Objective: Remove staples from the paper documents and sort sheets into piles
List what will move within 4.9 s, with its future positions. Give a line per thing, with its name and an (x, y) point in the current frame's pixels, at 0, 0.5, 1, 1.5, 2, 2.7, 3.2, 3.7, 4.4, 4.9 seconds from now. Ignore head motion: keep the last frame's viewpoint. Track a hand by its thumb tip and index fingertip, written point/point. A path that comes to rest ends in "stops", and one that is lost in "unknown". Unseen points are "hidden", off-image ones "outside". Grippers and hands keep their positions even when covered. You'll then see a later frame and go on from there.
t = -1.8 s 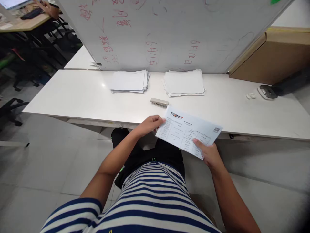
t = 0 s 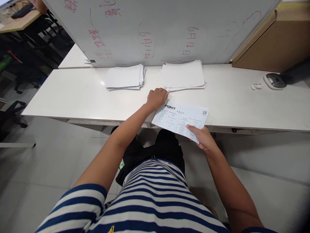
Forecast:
printed PONY form: (180, 120) (183, 120) (190, 122) (185, 122) (183, 121) (191, 99) (181, 76) stops
left hand: (167, 93)/(167, 95) (165, 88)/(164, 96) (153, 103)/(152, 99) (152, 103)/(153, 98) (151, 103)/(152, 99) (151, 103)/(151, 99) (151, 102)/(151, 99) (153, 103)/(151, 99) (139, 82)/(133, 78) (136, 79)/(133, 79)
right hand: (186, 125)/(186, 122) (190, 126)/(191, 123) (197, 127)/(199, 117) (192, 127)/(193, 119) (190, 127)/(191, 118) (195, 104)/(199, 98) (188, 81)/(193, 78) (183, 93)/(191, 80) (182, 97)/(185, 87) unknown

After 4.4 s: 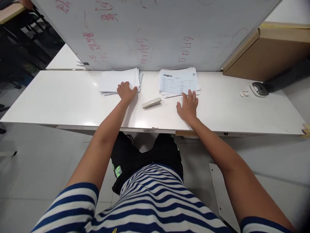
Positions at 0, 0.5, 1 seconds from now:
left hand: (136, 88)/(130, 83) (133, 84)/(131, 84) (127, 84)/(127, 87)

